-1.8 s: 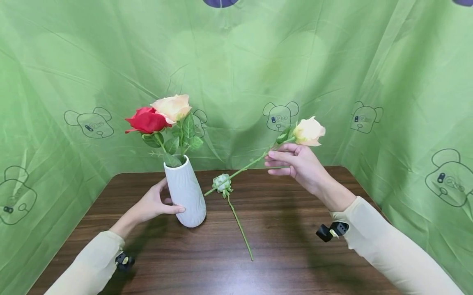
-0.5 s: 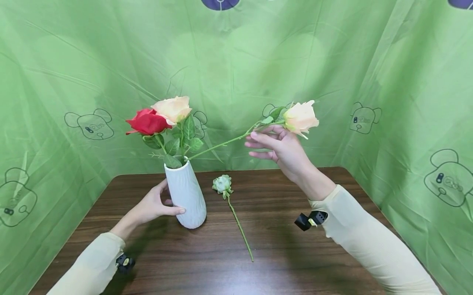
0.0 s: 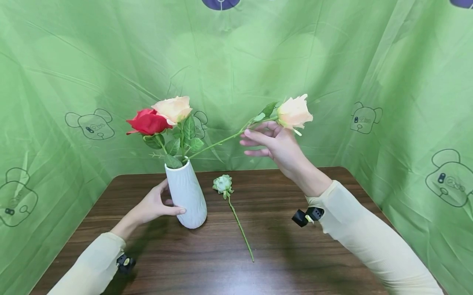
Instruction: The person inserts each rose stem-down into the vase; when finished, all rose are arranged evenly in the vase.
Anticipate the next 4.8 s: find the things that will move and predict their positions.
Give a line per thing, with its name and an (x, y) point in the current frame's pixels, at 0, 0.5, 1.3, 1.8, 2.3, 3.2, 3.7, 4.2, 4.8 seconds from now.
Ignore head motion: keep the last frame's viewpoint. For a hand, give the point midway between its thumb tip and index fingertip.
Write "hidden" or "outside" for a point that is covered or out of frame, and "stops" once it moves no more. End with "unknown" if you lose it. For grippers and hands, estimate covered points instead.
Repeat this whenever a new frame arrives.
peach rose with leafy stem: (288, 115) (277, 114) (239, 110) (219, 113) (218, 105) (196, 118) stops
right hand: (246, 131) (236, 133) (206, 135) (192, 141) (193, 136) (197, 160) (214, 170) (225, 190) (229, 206)

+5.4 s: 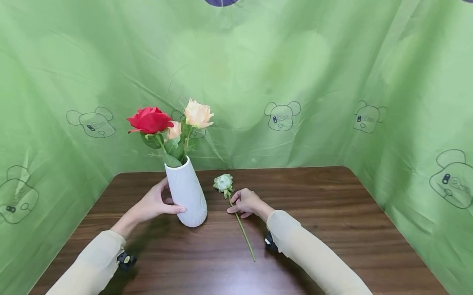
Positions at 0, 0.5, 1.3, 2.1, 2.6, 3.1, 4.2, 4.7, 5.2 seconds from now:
pale green rose: (225, 186) (224, 187) (225, 185) (227, 183) (228, 179) (251, 154) (314, 153) (316, 147) (316, 146)
right hand: (228, 209) (229, 209) (232, 208) (231, 205) (230, 201) (242, 185) (270, 176) (267, 162) (262, 151)

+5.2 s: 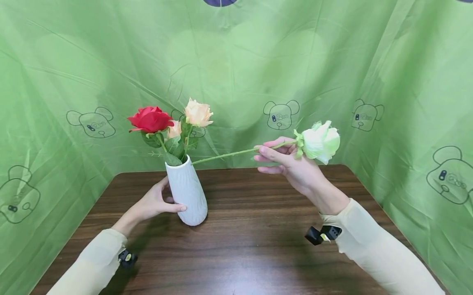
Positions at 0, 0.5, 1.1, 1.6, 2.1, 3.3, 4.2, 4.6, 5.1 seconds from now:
pale green rose: (314, 143) (304, 139) (289, 138) (275, 133) (269, 119) (239, 100) (211, 109) (202, 112) (183, 134)
right hand: (262, 149) (252, 144) (240, 146) (228, 145) (221, 133) (210, 121) (198, 134) (190, 135) (186, 145)

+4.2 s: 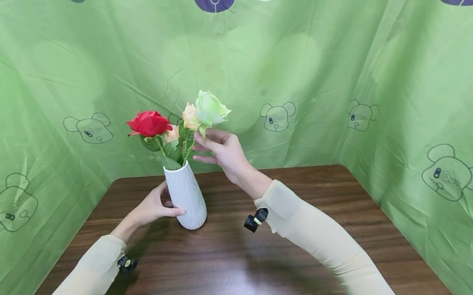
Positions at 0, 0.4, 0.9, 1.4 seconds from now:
pale green rose: (208, 112) (200, 116) (181, 137) (175, 156)
right hand: (196, 137) (188, 138) (184, 148) (193, 149)

